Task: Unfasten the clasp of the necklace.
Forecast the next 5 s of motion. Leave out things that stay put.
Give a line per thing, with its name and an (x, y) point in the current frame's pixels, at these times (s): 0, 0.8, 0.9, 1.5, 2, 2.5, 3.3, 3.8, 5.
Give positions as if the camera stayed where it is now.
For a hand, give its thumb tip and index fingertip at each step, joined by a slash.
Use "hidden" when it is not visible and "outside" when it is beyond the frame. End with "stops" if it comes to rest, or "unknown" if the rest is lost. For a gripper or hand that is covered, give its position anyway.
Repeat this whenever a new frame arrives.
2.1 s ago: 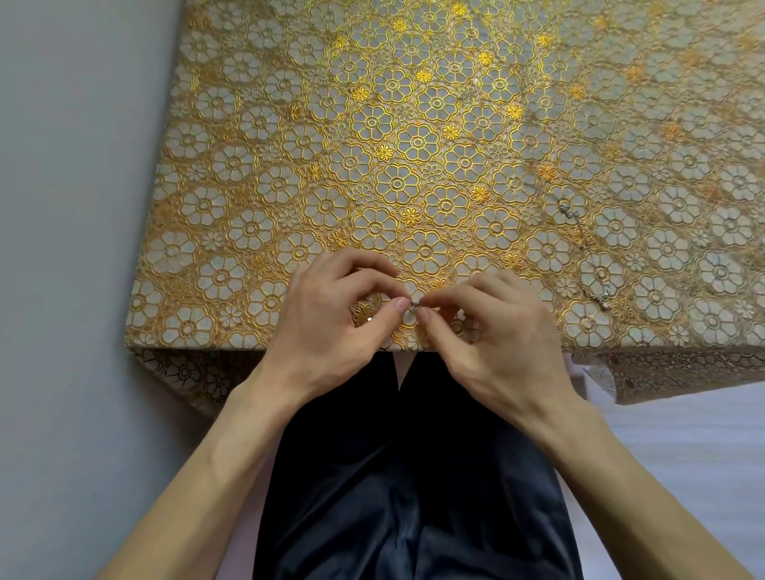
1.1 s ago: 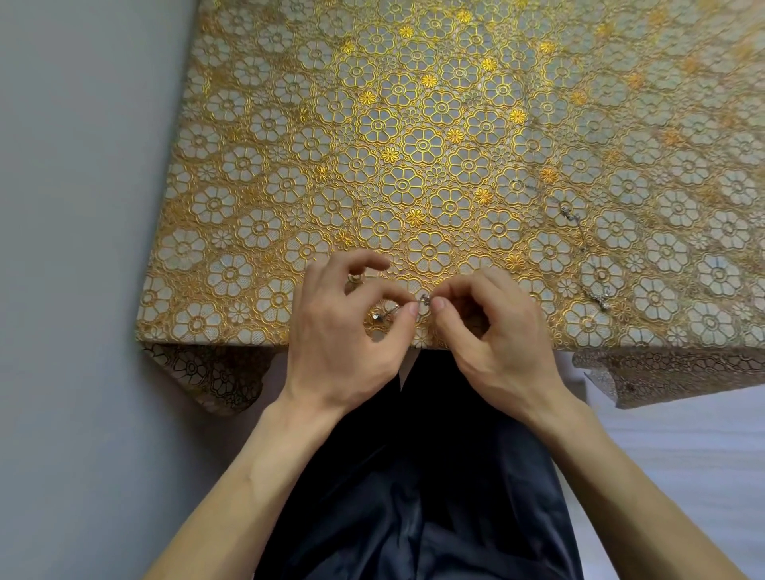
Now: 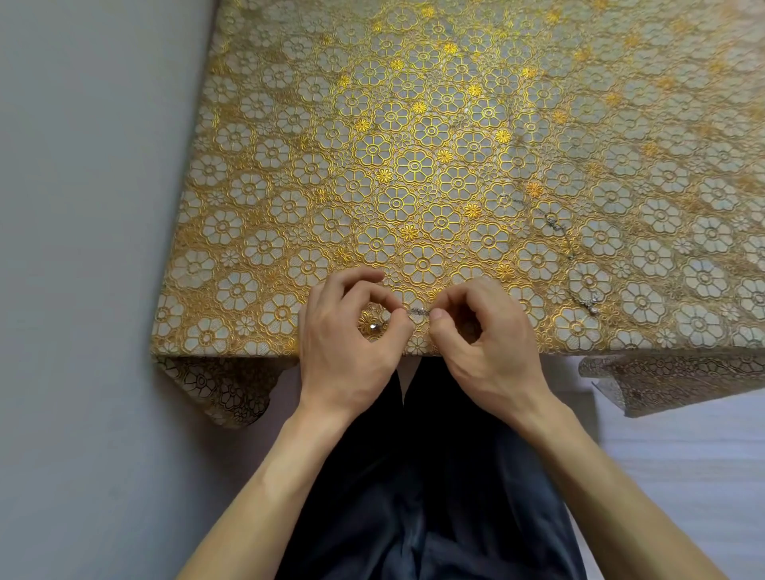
thin silver chain necklace: (418, 312) (427, 319) (426, 318) (429, 323) (436, 321) (443, 340) (439, 343) (426, 348) (446, 329)
left hand: (405, 309)/(399, 309) (420, 320)/(418, 313) (414, 318)/(413, 313) (418, 323)/(416, 324) (419, 319)/(417, 324) (403, 343)/(403, 344) (406, 339)/(405, 338) (406, 340)/(406, 341) (421, 332)/(418, 331)
right hand: (435, 306)/(434, 309) (436, 313)/(436, 314) (437, 311)/(436, 313) (443, 317)/(445, 323) (460, 315)/(462, 319) (469, 345)/(475, 347) (475, 338)/(477, 329) (440, 345)/(444, 341) (464, 320)/(469, 310)

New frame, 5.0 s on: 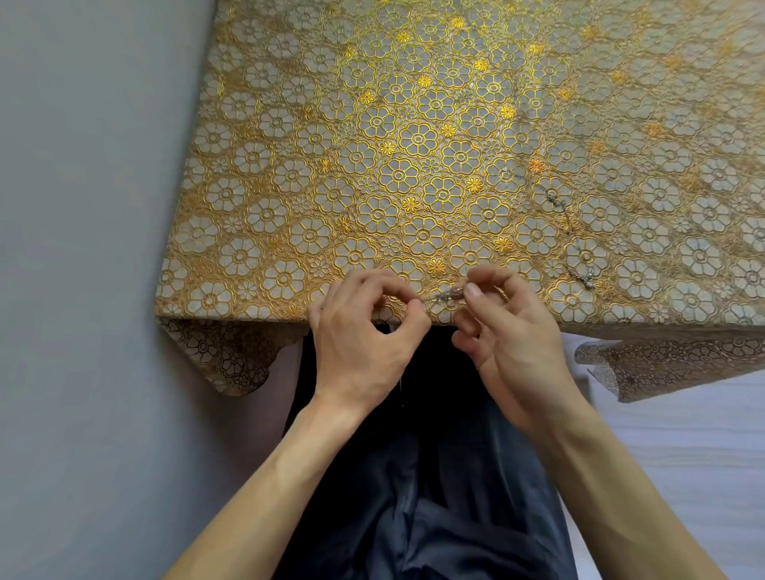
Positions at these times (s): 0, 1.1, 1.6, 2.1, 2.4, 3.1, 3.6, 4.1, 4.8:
thin silver chain necklace: (443, 295) (471, 289) (462, 289) (441, 284) (434, 283) (445, 269) (440, 226) (394, 243) (385, 254)
left hand: (419, 296)/(416, 298) (463, 290)/(465, 285) (444, 275)/(442, 279) (436, 261)/(434, 267) (422, 256)/(429, 266) (413, 255)/(418, 261) (399, 223)/(400, 230) (365, 250)/(363, 253) (356, 262)/(352, 266)
right hand: (461, 288)/(467, 278) (480, 278)/(474, 266) (481, 284)/(473, 272) (464, 276)/(444, 276) (448, 292)/(436, 290) (507, 252)/(493, 250) (505, 186)/(498, 176) (419, 140)/(432, 124) (412, 251)/(426, 250)

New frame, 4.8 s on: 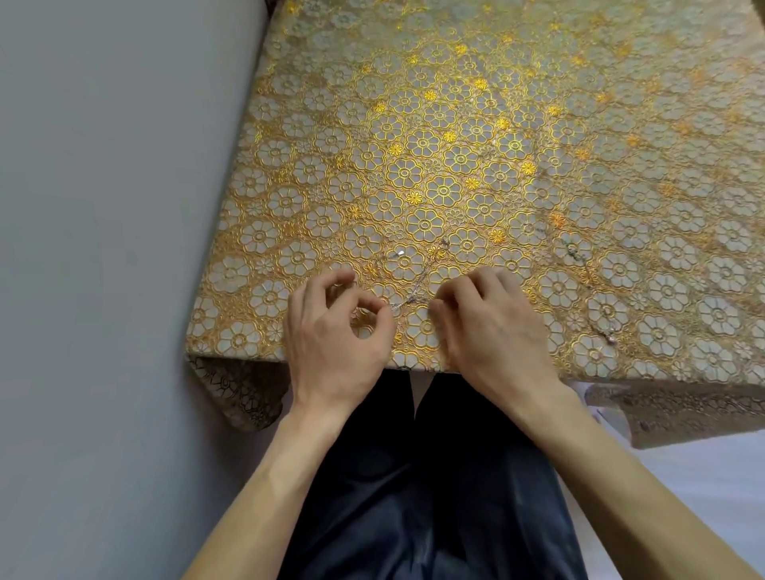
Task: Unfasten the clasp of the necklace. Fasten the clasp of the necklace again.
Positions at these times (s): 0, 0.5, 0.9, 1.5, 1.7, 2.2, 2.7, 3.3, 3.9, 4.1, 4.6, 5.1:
thin silver chain necklace: (411, 301) (437, 322) (478, 313) (455, 288) (449, 296) (447, 320) (440, 301) (462, 297) (457, 297) (462, 296) stops
left hand: (384, 309)/(378, 311) (391, 325)/(384, 315) (459, 328)/(464, 310) (430, 291)/(426, 291) (412, 292)/(405, 297) (397, 302)/(391, 302) (385, 271)/(373, 271) (457, 301)/(453, 288) (454, 300)/(452, 286) (455, 297)/(455, 292) stops
right hand: (438, 299)/(451, 298) (482, 323)/(480, 318) (498, 308)/(485, 303) (494, 289)/(493, 289) (489, 292)/(488, 295) (501, 328)/(500, 331) (501, 312)/(501, 308) (474, 294)/(476, 289) stops

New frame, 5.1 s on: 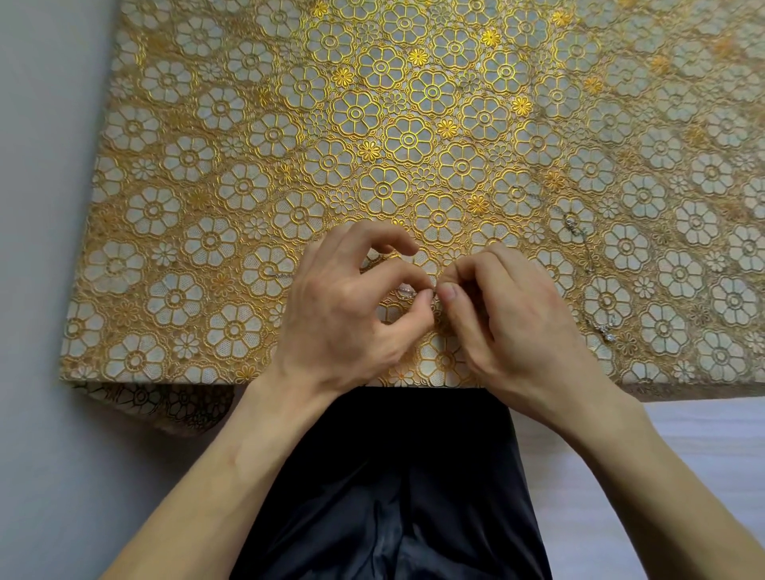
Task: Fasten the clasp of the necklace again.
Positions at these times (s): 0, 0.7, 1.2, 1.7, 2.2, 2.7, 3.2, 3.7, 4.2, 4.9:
thin silver chain necklace: (435, 289) (443, 304) (441, 308) (439, 316) (441, 324) (439, 328) (438, 324) (442, 329) (436, 331) (440, 336)
left hand: (426, 288)/(421, 285) (425, 289)/(420, 286) (424, 293)/(420, 288) (437, 320)/(434, 319) (436, 322)/(434, 327) (435, 326)/(434, 328) (439, 322)/(431, 319) (435, 326)/(428, 326) (431, 326)/(430, 327) (438, 337)/(434, 334)
right hand: (445, 284)/(450, 284) (457, 304)/(449, 301) (447, 309)/(447, 313) (453, 320)/(451, 315) (456, 325)/(453, 316) (448, 328)/(448, 324) (446, 320)/(449, 319) (454, 326)/(452, 326) (447, 332)/(449, 331) (447, 332)/(450, 334)

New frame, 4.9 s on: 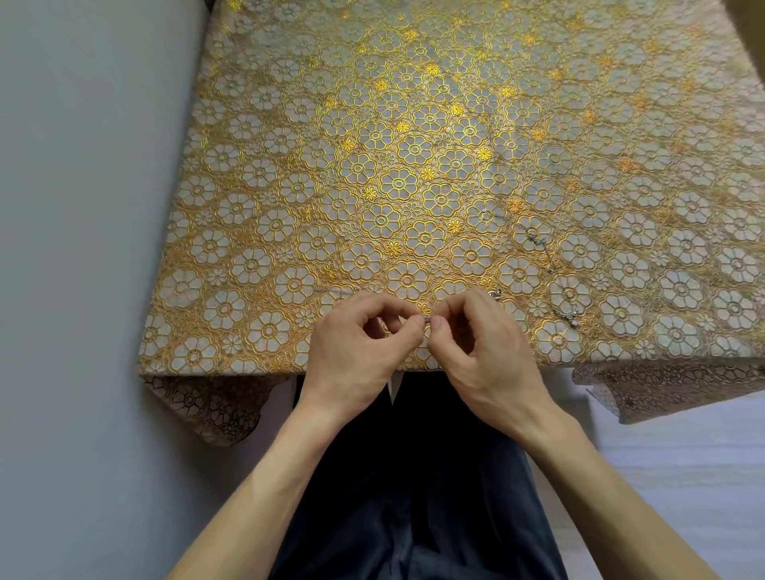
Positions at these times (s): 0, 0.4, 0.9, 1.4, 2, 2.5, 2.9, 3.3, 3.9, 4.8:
thin silver chain necklace: (428, 319) (431, 319) (431, 323) (426, 316) (421, 325) (425, 325) (424, 328) (418, 340) (422, 337) (434, 337)
left hand: (425, 318)/(423, 317) (418, 318)/(419, 318) (426, 324)/(427, 321) (408, 320)/(411, 321) (413, 326)/(416, 325) (413, 321)/(409, 314) (419, 329)/(419, 323) (415, 335)/(413, 337) (405, 343)/(405, 344) (425, 336)/(405, 328)
right hand: (433, 316)/(437, 321) (440, 313)/(443, 321) (439, 321)/(441, 327) (443, 317)/(444, 326) (430, 325)/(432, 320) (437, 320)/(435, 323) (431, 325)/(433, 326) (427, 330)/(431, 330) (438, 327)/(445, 338) (448, 330)/(450, 335)

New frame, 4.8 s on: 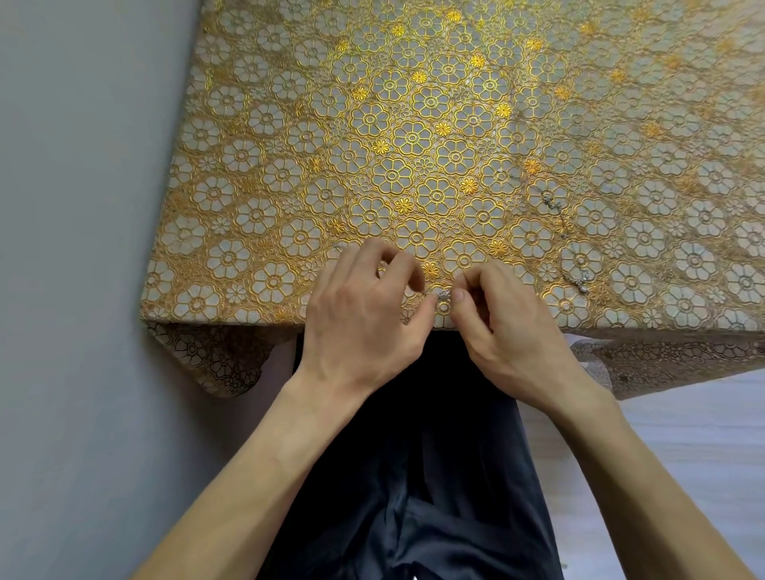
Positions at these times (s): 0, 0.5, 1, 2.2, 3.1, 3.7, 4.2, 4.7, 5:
thin silver chain necklace: (441, 295) (449, 298) (447, 291) (438, 291) (440, 279) (451, 245) (447, 240) (442, 216) (449, 216)
left hand: (432, 293)/(412, 285) (443, 300)/(431, 292) (434, 292)/(428, 286) (428, 286)/(428, 285) (440, 277)/(432, 272) (449, 244)/(445, 240) (443, 226)/(429, 220) (428, 212)/(428, 216) (433, 210)/(432, 217)
right hand: (456, 288)/(457, 295) (457, 287)/(458, 291) (465, 283)/(466, 287) (446, 296)/(445, 283) (445, 275)/(444, 282) (455, 248)/(453, 251) (461, 231)/(461, 249) (456, 216)/(463, 214) (468, 204)/(470, 207)

